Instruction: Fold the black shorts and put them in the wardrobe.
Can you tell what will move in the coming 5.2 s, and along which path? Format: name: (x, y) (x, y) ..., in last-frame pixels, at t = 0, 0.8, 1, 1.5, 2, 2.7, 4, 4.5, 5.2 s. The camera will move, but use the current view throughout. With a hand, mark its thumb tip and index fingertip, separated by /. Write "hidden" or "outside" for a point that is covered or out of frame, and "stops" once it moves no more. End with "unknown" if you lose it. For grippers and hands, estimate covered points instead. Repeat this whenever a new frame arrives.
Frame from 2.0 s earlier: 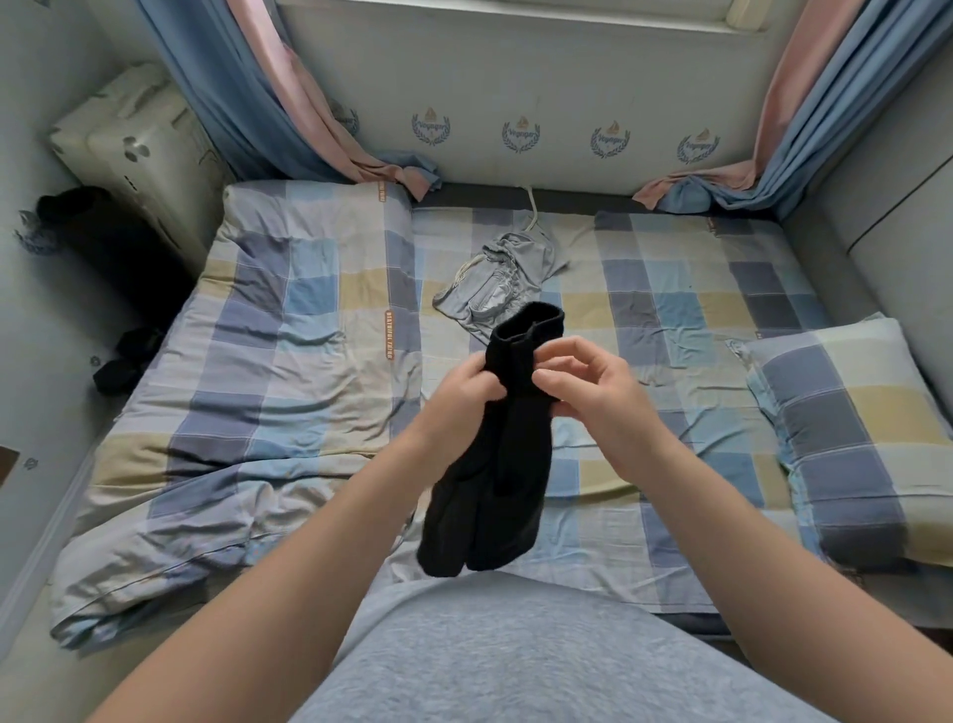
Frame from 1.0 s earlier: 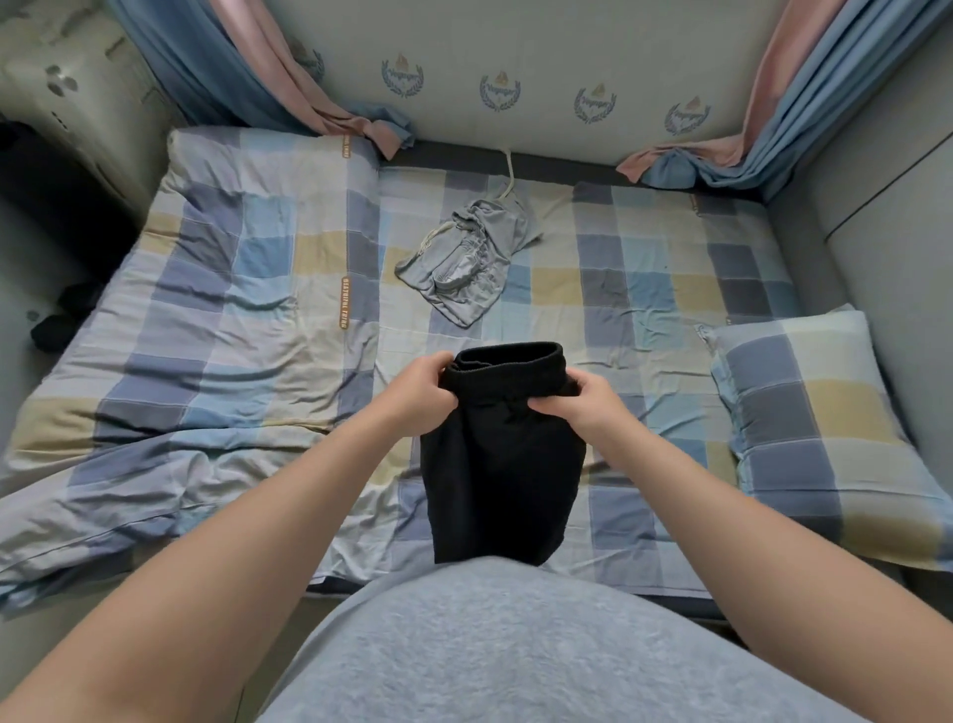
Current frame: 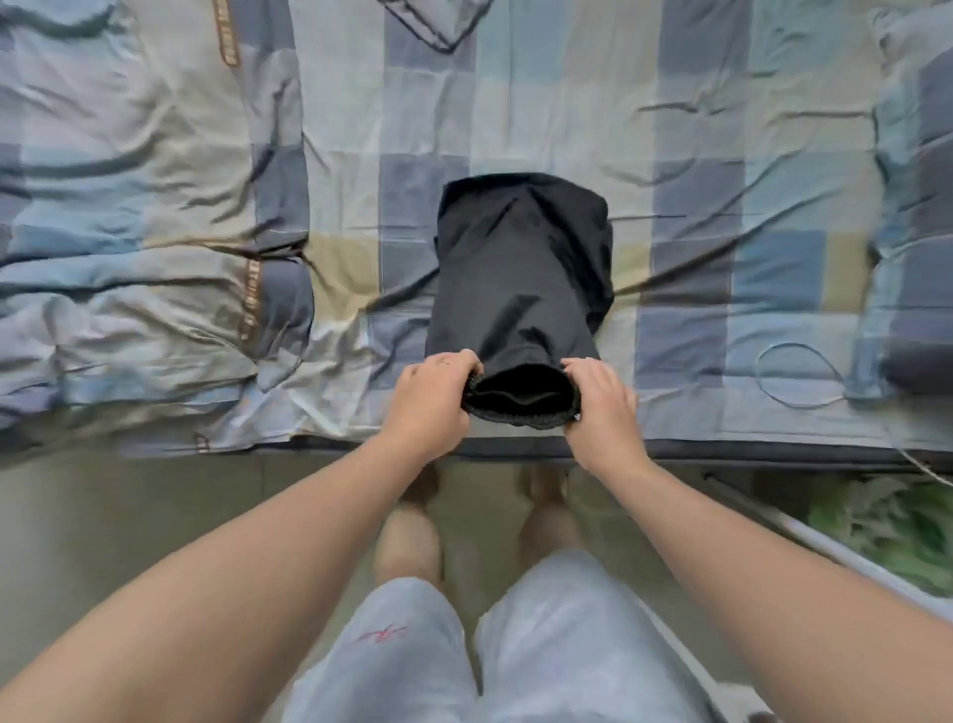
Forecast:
black shorts: (521, 291) (512, 378) (512, 373) (511, 364) (503, 384) (493, 551) hidden outside outside
left hand: (449, 402)/(476, 373) (462, 451)/(467, 442) (477, 363)/(476, 350) (469, 366)/(412, 343) (468, 375)/(447, 375) (439, 468)/(426, 458) unknown
right hand: (571, 415)/(558, 373) (530, 454)/(540, 449) (545, 363)/(552, 365) (556, 357)/(602, 349) (528, 389)/(542, 384) (571, 560)/(586, 555) unknown

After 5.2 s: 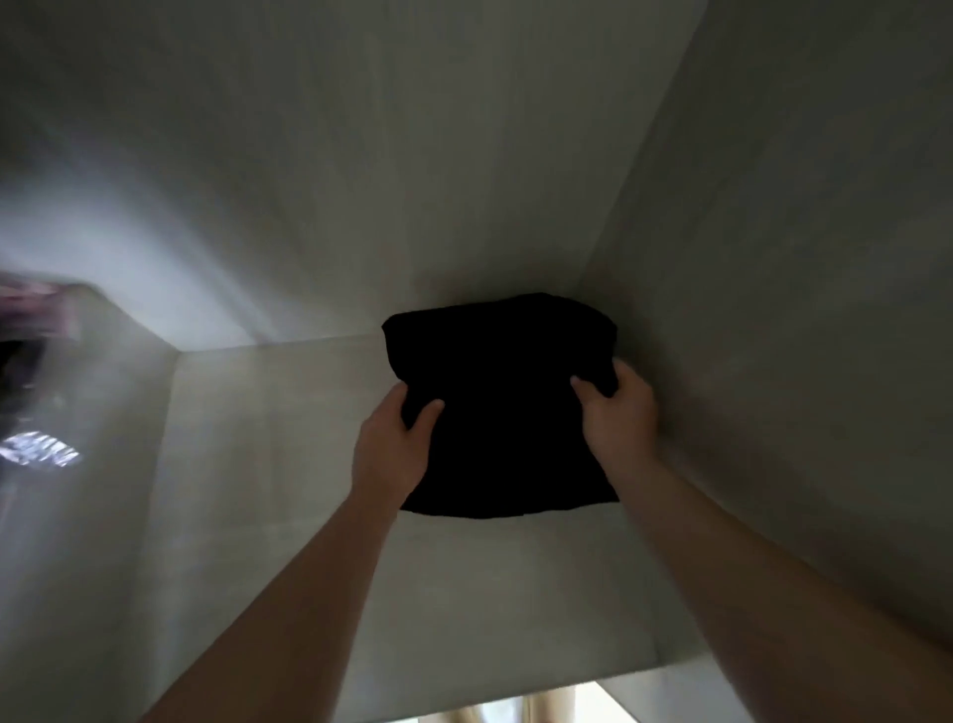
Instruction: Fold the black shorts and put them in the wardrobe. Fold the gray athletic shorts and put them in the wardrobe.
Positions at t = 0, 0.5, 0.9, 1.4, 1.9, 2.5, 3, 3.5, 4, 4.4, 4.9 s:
black shorts: (503, 407) (497, 389) (497, 370) (506, 374) (506, 374) (506, 374) (506, 374) hidden hidden hidden hidden
left hand: (434, 400)/(428, 394) (478, 455)/(458, 415) (478, 424)/(458, 390) (482, 463)/(459, 416) (457, 620)/(428, 557) outside outside unknown
right hand: (575, 378)/(575, 366) (515, 460)/(534, 428) (513, 431)/(533, 397) (525, 456)/(542, 420) (513, 615)/(529, 537) outside outside unknown

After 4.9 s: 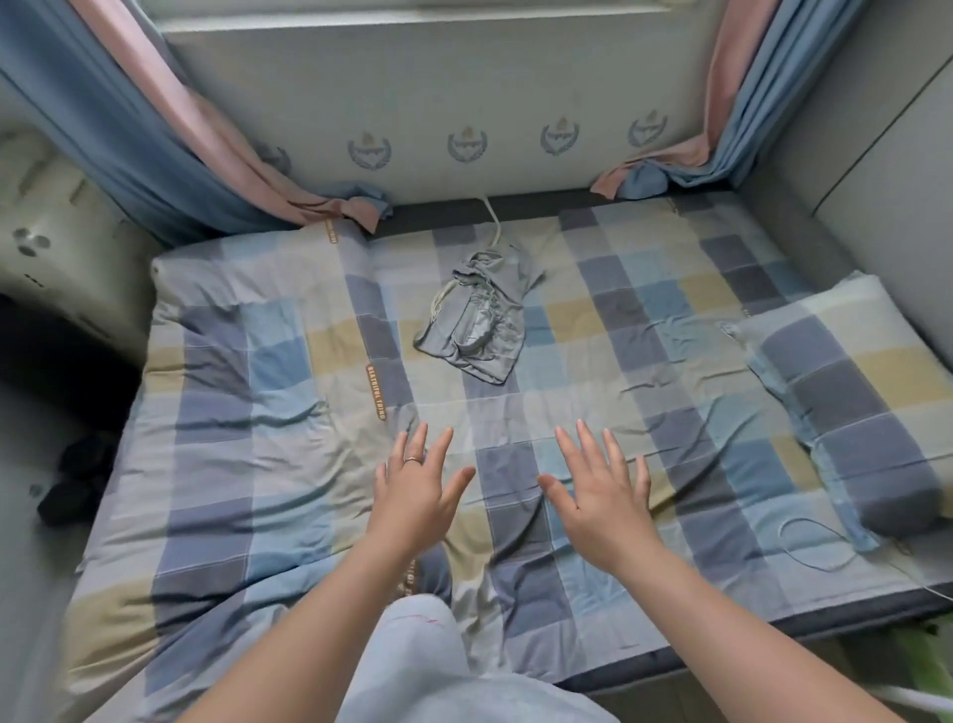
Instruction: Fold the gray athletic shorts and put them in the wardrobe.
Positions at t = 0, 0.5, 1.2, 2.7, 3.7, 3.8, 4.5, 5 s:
gray drawstring athletic shorts: (479, 315) (479, 315) (479, 315) (493, 324) (434, 446) (421, 442) (526, 476) (571, 550)
left hand: (466, 464)/(445, 425) (420, 361)/(412, 340) (434, 337)/(419, 324) (426, 340)/(419, 333) (377, 456)/(389, 446) (371, 436)/(385, 422) (521, 393)/(528, 402) (506, 371)/(531, 402)
right hand: (545, 473)/(558, 425) (465, 369)/(487, 344) (465, 304)/(471, 289) (466, 325)/(468, 322) (458, 409)/(458, 412) (457, 398)/(457, 400) (590, 442)/(609, 447) (646, 507)/(642, 520)

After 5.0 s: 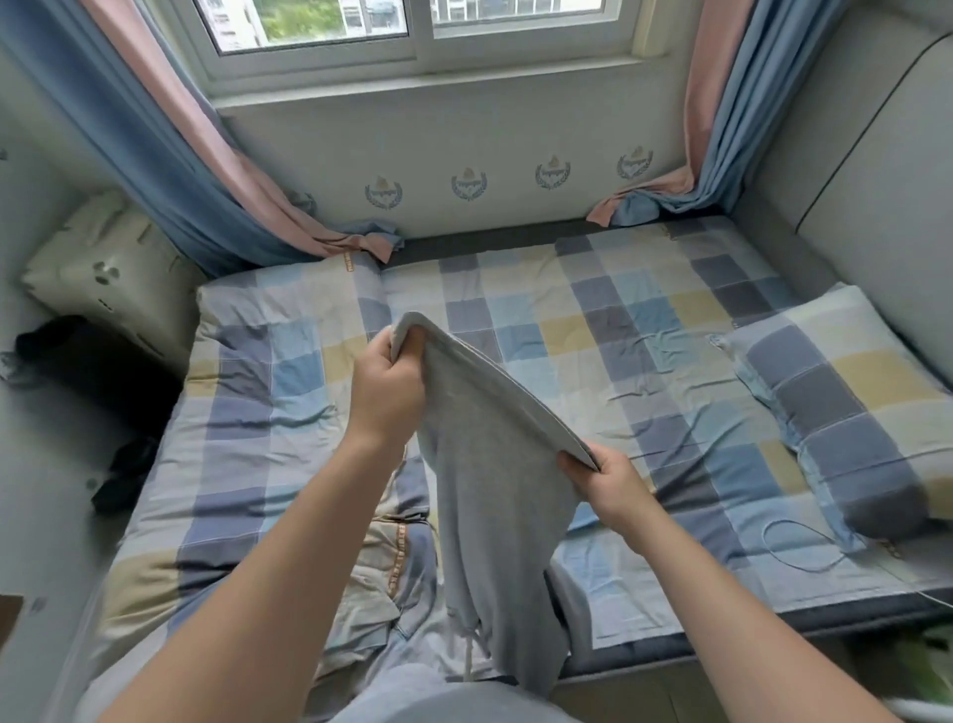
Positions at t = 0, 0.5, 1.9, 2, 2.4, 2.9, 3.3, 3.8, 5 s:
gray drawstring athletic shorts: (499, 499) (424, 507) (301, 518) (285, 524) (253, 556) (314, 511) (306, 494) (255, 548) (270, 535)
left hand: (413, 330)/(431, 352) (444, 494)/(455, 459) (297, 487)/(301, 499) (287, 467)/(295, 481) (269, 441)/(280, 466) (267, 451)/(270, 482) (293, 498)/(317, 481) (243, 447)/(280, 453) (191, 427)/(209, 421)
right hand: (556, 458)/(550, 467) (422, 417)/(406, 417) (324, 426)/(320, 413) (298, 466)/(325, 410) (292, 511)/(278, 486) (367, 443)/(348, 433) (350, 491)/(351, 449) (333, 496)/(361, 462) (380, 496)/(367, 497)

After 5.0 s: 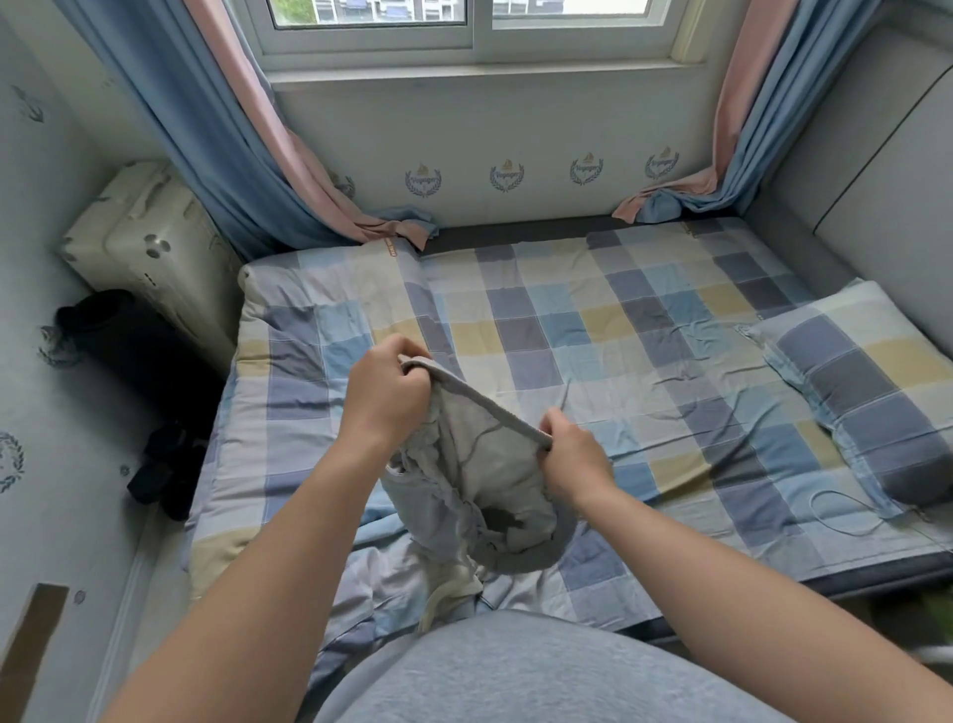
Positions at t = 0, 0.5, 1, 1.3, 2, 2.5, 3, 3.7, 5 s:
gray drawstring athletic shorts: (476, 477) (493, 500) (498, 477) (494, 457) (485, 435) (478, 439) (483, 376) (496, 400) (612, 441)
left hand: (410, 370)/(432, 363) (309, 477)/(329, 468) (275, 443)/(296, 430) (285, 411)/(296, 392) (257, 391)/(272, 386) (268, 362)/(264, 353) (303, 274)/(308, 283) (347, 306)/(372, 300) (607, 345)/(600, 322)
right hand: (551, 447)/(544, 446) (666, 461)/(651, 449) (692, 426)/(692, 418) (690, 385)/(665, 375) (723, 370)/(713, 364) (681, 334)/(677, 337) (688, 285)/(689, 289) (662, 289)/(662, 292) (665, 373)/(605, 382)

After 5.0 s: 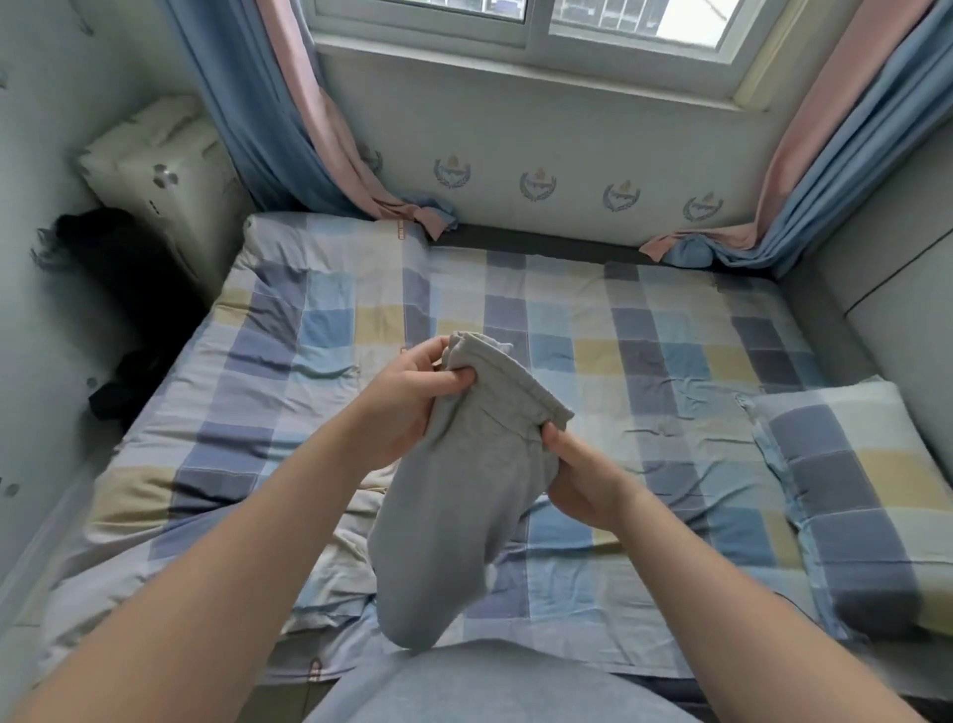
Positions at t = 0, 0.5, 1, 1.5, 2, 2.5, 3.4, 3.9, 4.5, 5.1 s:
gray drawstring athletic shorts: (462, 484) (584, 482) (611, 389) (530, 537) (517, 614) (523, 590) (521, 573) (509, 636) (473, 636) outside
left hand: (473, 381)/(488, 355) (522, 408)/(522, 398) (537, 381)/(551, 367) (477, 608)/(483, 600) outside (476, 598)/(480, 598) (498, 565)/(465, 566) (467, 595)/(441, 595) (426, 568)/(415, 552) outside
right hand: (527, 427)/(500, 420) (619, 435)/(624, 408) (639, 405)/(662, 379) (574, 638)/(564, 611) outside (558, 626)/(556, 623) (545, 581)/(563, 587) (544, 618)/(545, 631) (538, 653)/(537, 653) outside

